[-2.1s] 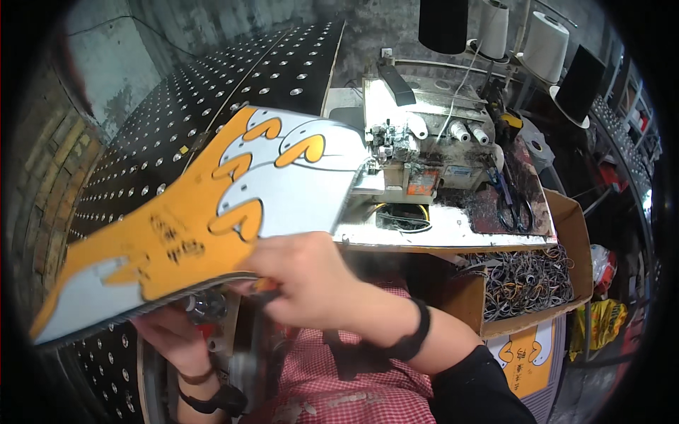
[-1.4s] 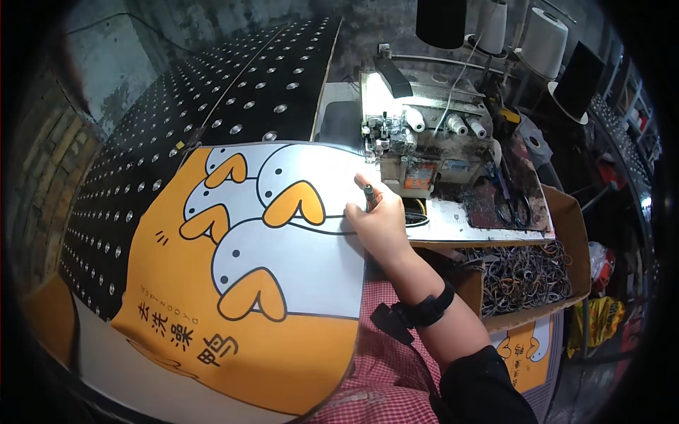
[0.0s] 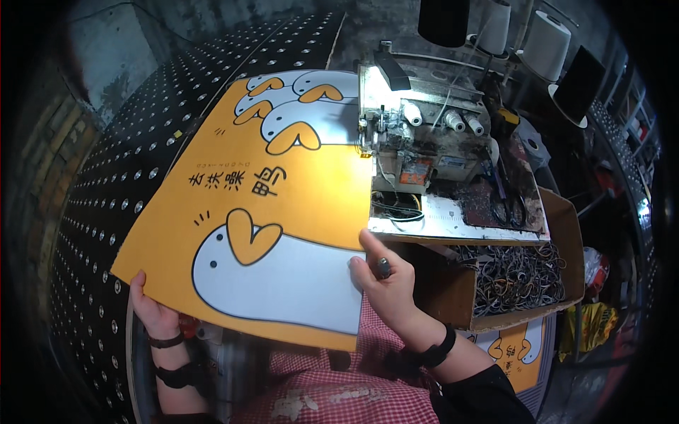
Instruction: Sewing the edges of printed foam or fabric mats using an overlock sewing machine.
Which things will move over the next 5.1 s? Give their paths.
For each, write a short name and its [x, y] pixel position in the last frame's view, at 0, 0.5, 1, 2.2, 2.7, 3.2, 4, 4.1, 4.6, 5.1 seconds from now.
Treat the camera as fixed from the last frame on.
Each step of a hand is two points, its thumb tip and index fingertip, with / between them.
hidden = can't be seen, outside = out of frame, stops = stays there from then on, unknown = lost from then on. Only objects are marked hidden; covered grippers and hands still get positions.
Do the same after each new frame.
orange duck-print mat: [260, 182] [275, 134] [290, 102] [214, 213] [221, 226] [241, 170] [268, 103] [270, 99] [220, 156] [220, 207]
small thread snips: [383, 267] [393, 268] [386, 202] [371, 182] [383, 189] [388, 228] [384, 189] [380, 192] [228, 268] [381, 154]
left hand: [140, 271]/[149, 253] [160, 208]/[159, 191] [188, 150]/[189, 139] [155, 301]/[155, 275] [140, 294]/[145, 279] [147, 232]/[151, 220] [186, 141]/[187, 136] [191, 132]/[191, 127] [159, 299]/[139, 235] [128, 282]/[145, 261]
right hand: [354, 262]/[365, 233] [362, 261]/[365, 243] [368, 200]/[370, 191] [344, 186]/[352, 166] [361, 193]/[366, 173] [363, 227]/[369, 205] [374, 187]/[375, 177] [371, 189]/[373, 175] [230, 258]/[227, 219] [359, 155]/[367, 141]

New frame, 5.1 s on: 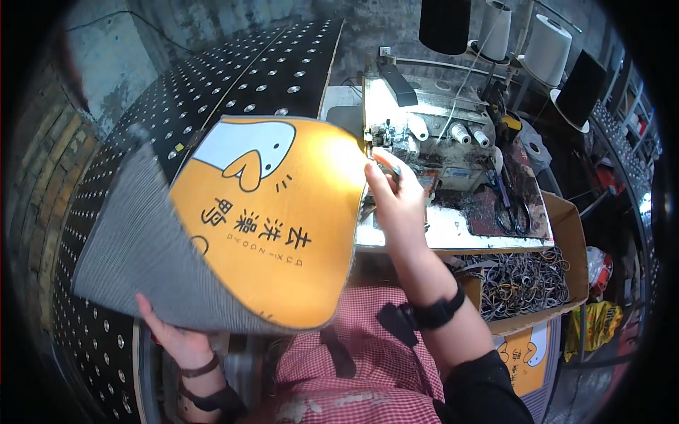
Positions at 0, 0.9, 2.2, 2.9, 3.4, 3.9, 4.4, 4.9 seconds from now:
orange duck-print mat: [228, 225] [245, 229] [282, 132] [287, 98] [277, 97] [276, 95] [288, 98] [289, 100]
small thread snips: [388, 167] [380, 237] [397, 273] [410, 259] [406, 262] [362, 211] [338, 173] [337, 171]
left hand: [135, 298]/[151, 276] [189, 368]/[185, 328] [192, 221]/[186, 203] [223, 142]/[218, 136] [208, 138]/[206, 135] [311, 151]/[336, 145] [320, 159]/[322, 151] [319, 158]/[321, 151]
right hand: [367, 169]/[373, 155] [360, 238]/[368, 210] [371, 265]/[375, 241] [389, 251]/[387, 235] [387, 257]/[386, 244] [360, 219]/[354, 210] [345, 170]/[333, 192] [346, 165]/[331, 190]

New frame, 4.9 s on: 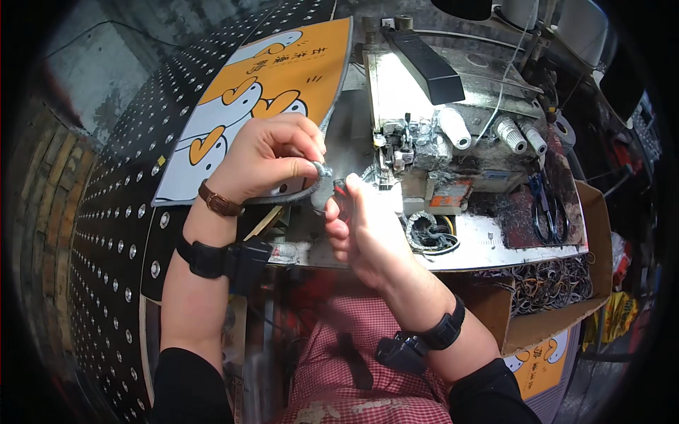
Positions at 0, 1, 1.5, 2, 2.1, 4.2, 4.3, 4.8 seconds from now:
orange duck-print mat: [262, 98] [197, 144] [220, 248] [608, 354] hidden hidden hidden hidden
small thread snips: [339, 188] [323, 208] [309, 225] hidden hidden hidden hidden hidden
left hand: [313, 173]/[314, 164] [170, 259]/[168, 247] [187, 380]/[224, 362] outside/[290, 417] [426, 418]/[447, 406] unknown
right hand: [351, 178]/[333, 215] [255, 216]/[268, 210] [294, 257]/[272, 223] unknown

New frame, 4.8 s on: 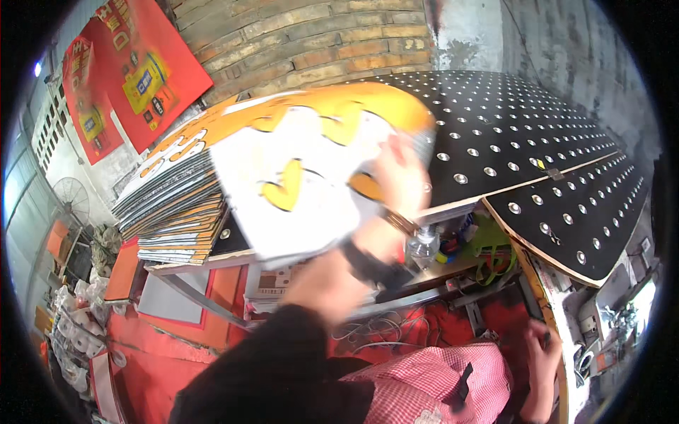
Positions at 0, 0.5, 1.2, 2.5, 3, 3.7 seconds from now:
orange duck-print mat: [292, 143] [455, 222] [519, 282] [586, 244] [585, 212] [601, 259]
small thread snips: hidden hidden [591, 357] [569, 384] [586, 358] [578, 308]
left hand: [402, 134]/[409, 149] [335, 237]/[317, 220] [400, 211]/[409, 197] [508, 171]/[512, 173] [537, 161]/[538, 159] [487, 208]/[485, 184]
right hand: [530, 334]/[533, 323] [483, 304]/[494, 301] [591, 338]/[586, 335] [569, 364]/[574, 359] [588, 346]/[595, 339] [576, 296]/[578, 302]

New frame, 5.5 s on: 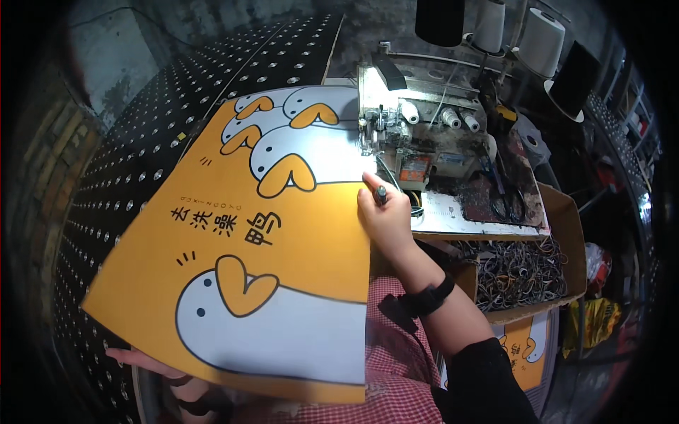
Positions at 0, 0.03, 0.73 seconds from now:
orange duck-print mat: [249, 226] [250, 223] [271, 148]
small thread snips: [380, 194] [380, 191] [390, 256]
left hand: [128, 330]/[140, 299] [125, 325]/[137, 295] [168, 234]/[161, 215]
right hand: [362, 191]/[366, 175] [363, 188]/[367, 172] [363, 249]/[367, 225]

